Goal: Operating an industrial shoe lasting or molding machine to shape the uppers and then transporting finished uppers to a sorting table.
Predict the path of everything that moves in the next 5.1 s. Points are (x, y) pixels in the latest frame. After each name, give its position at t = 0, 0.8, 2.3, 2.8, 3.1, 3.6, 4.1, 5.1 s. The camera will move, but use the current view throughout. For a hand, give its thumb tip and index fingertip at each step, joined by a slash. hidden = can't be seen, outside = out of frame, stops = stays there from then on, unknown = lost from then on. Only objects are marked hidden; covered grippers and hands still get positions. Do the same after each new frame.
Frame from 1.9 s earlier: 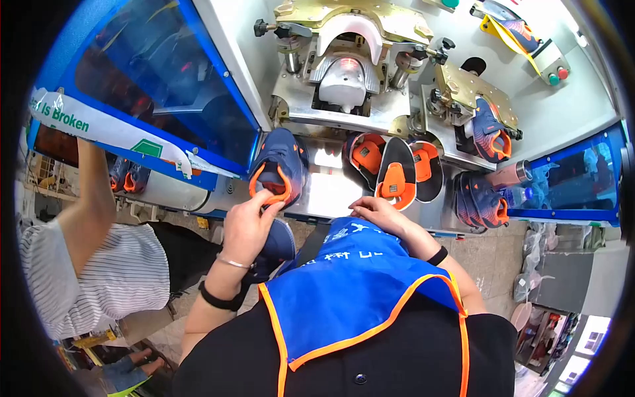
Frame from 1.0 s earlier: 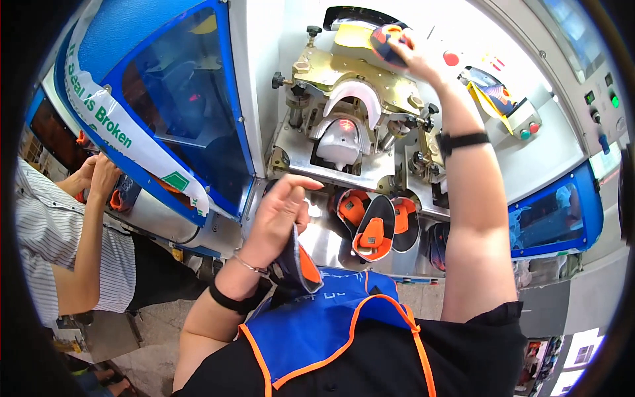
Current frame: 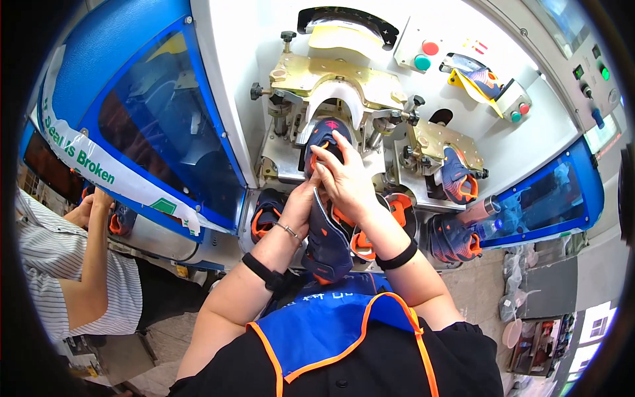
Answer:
navy and orange shoe upper: (327, 240) (332, 240) (300, 199) (339, 50) (345, 23) (350, 27) stops
left hand: (315, 164)/(326, 180) (318, 162)/(326, 180) (242, 152)/(277, 156) (244, 167)/(266, 174) (240, 182)/(259, 189) (281, 179)/(295, 190) (331, 190)/(337, 198) (375, 212)/(380, 219)
right hand: (317, 169)/(317, 149) (325, 166)/(319, 148) (339, 260)/(321, 257) (349, 74)/(356, 55) (346, 36)/(365, 17) (411, 93)/(415, 90) (475, 278)/(466, 274) (466, 191)/(467, 193)

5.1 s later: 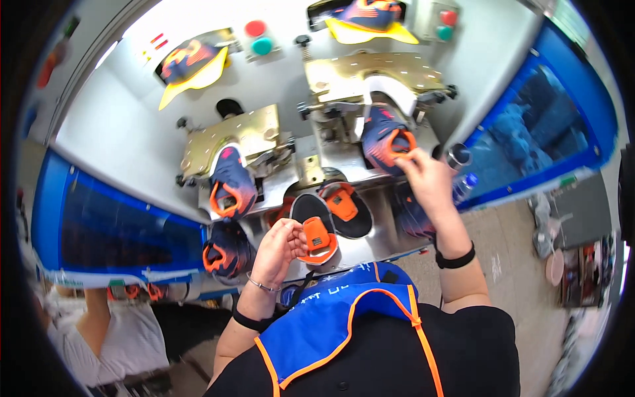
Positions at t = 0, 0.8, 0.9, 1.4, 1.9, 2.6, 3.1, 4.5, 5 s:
navy and orange shoe upper: (388, 141) (202, 259) (208, 251) (213, 249) stops
navy and orange shoe upper: (369, 13) (369, 13) (369, 13) (365, 14) (390, 135) (380, 134) (377, 132) (379, 137) (387, 143)
left hand: (288, 222)/(298, 227) (213, 286)/(211, 282) (209, 280)/(198, 276) (224, 268)/(212, 256) (333, 238)/(333, 234) (378, 154)/(389, 155) (375, 152)/(385, 159) (379, 168)/(385, 175) (324, 243)/(312, 234)
right hand: (402, 156)/(408, 156) (211, 271)/(219, 257) (216, 268)/(223, 255) (308, 31)/(318, 23) (378, 181)/(402, 173) (383, 154)/(386, 130) (380, 148)/(381, 131) (384, 150)/(382, 137) (382, 239)/(370, 231)

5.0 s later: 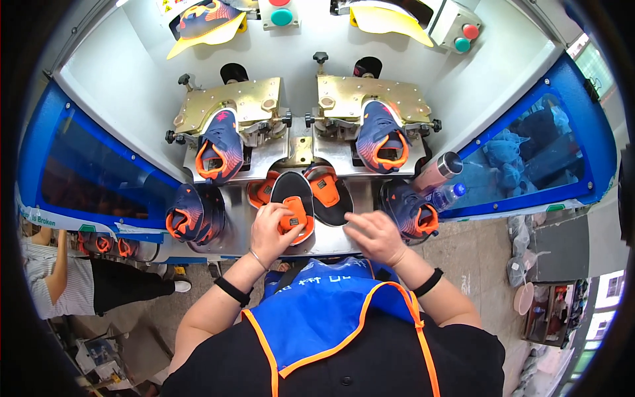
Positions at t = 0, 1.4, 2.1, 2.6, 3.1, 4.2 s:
shoe upper with black and orange lining: (293, 205) (330, 238) (316, 211) (321, 209) stops
shoe upper with black and orange lining: (328, 194) (311, 246) (298, 230) stops
left hand: (300, 225)/(290, 214) (316, 228)/(320, 218) (303, 218)/(294, 204) (227, 341)/(247, 325) (169, 334)/(182, 343) (408, 300)/(406, 299)
right hand: (359, 232)/(349, 222) (340, 216)/(338, 209) (328, 250)/(325, 234) (390, 315)/(384, 289) (402, 318)/(398, 311) (424, 322)/(438, 317)

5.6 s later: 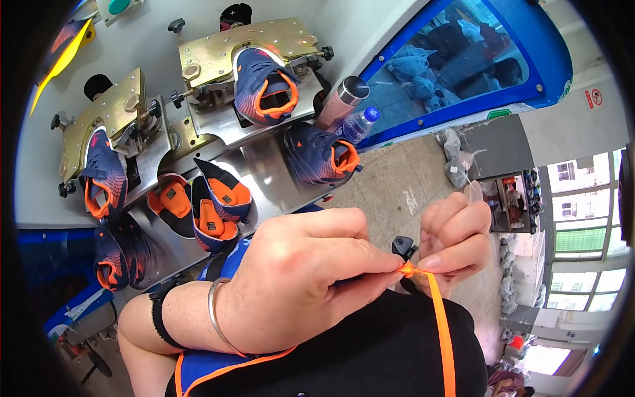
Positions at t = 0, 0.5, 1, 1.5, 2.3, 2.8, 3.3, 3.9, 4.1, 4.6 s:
left hand: (381, 276)/(397, 260) (385, 274)/(396, 259) (391, 278)/(403, 265) (405, 269)/(411, 260) (165, 268)/(199, 246) outside unknown
right hand: (401, 276)/(424, 264) (409, 272)/(431, 263) (406, 275)/(430, 266) (407, 277)/(435, 264) (449, 285)/(309, 256) (413, 333)/(399, 332) (502, 355)/(489, 355) (348, 183)/(349, 161) (347, 179)/(353, 155) (268, 128)/(278, 113)

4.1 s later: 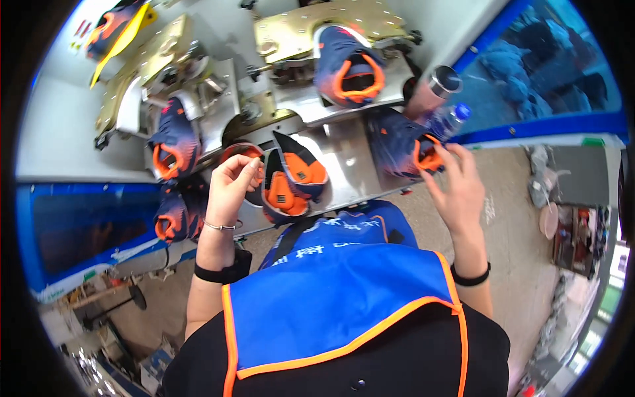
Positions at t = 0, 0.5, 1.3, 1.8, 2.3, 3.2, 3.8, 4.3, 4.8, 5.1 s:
navy and orange shoe upper: (348, 66) (342, 64) (349, 66) (341, 62) (291, 92) (186, 201) (217, 183) (286, 154) (407, 139) (393, 142)
stack of navy and orange shoe uppers: (406, 145) (400, 146) (400, 146) (400, 146) (400, 146) (400, 146) (400, 146) (400, 146) (415, 162) (408, 160)
shoe upper with black and orange lining: (301, 166) (301, 166) (301, 166) (301, 166) (309, 180) outside outside stops
left hand: (257, 163)/(261, 167) (232, 191)/(237, 194) (315, 108)/(322, 108) (322, 56)/(355, 73) (224, 116)/(271, 117) (166, 244)/(194, 229) (186, 237)/(209, 220) (249, 207)/(274, 189) (386, 144)/(401, 166) (387, 140)/(369, 140)
right hand: (426, 178)/(436, 153) (349, 111)/(360, 96) (400, 199)/(400, 188) (414, 203)/(412, 195) (315, 197)/(309, 175) outside outside outside/(442, 14) (437, 152)/(425, 152) (421, 147)/(415, 150)

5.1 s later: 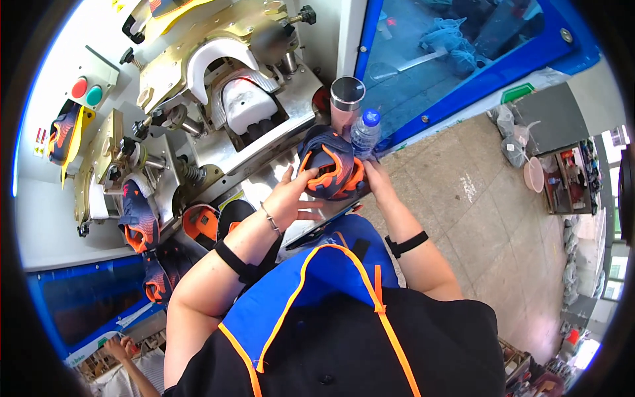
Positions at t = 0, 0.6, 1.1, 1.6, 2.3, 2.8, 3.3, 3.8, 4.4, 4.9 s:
navy and orange shoe upper: (139, 215) (139, 215) (139, 215) (139, 215) (139, 215) (139, 215) (139, 215) (139, 215) (149, 188) (190, 323)
navy and orange shoe upper: (158, 278) (158, 278) (158, 278) (181, 269) (186, 267) (179, 309) (142, 285) (123, 242) (123, 201) (194, 365)
navy and orange shoe upper: (328, 165) (294, 204) (304, 193) (230, 242) (210, 263) (285, 243) (333, 210) (322, 202) (323, 203) (289, 183)
stack of navy and orange shoe uppers: (176, 268) (176, 268) (176, 268) (191, 251) (212, 268) (181, 271) (158, 249) (157, 223) (153, 196) (196, 333)
stack of navy and orange shoe uppers: (351, 176) (295, 180) (279, 192) (208, 246) (188, 256) (223, 249) (281, 215) (278, 205) (278, 205) (241, 208)
left hand: (311, 170)/(303, 171) (279, 237)/(279, 206) (177, 280)/(184, 279) (159, 285)/(172, 272) (170, 280)/(177, 266) (170, 326)/(170, 313) (138, 277)/(140, 253) (128, 253)/(140, 230) (123, 224)/(136, 203) (175, 357)/(170, 334)
right hand: (360, 159)/(358, 163) (307, 181)/(306, 186) (312, 187)/(307, 189) (223, 229)/(226, 231) (199, 253)/(202, 248) (271, 233)/(252, 230) (320, 224)/(312, 215) (293, 189)/(289, 182) (294, 155)/(286, 154) (274, 158)/(264, 162)

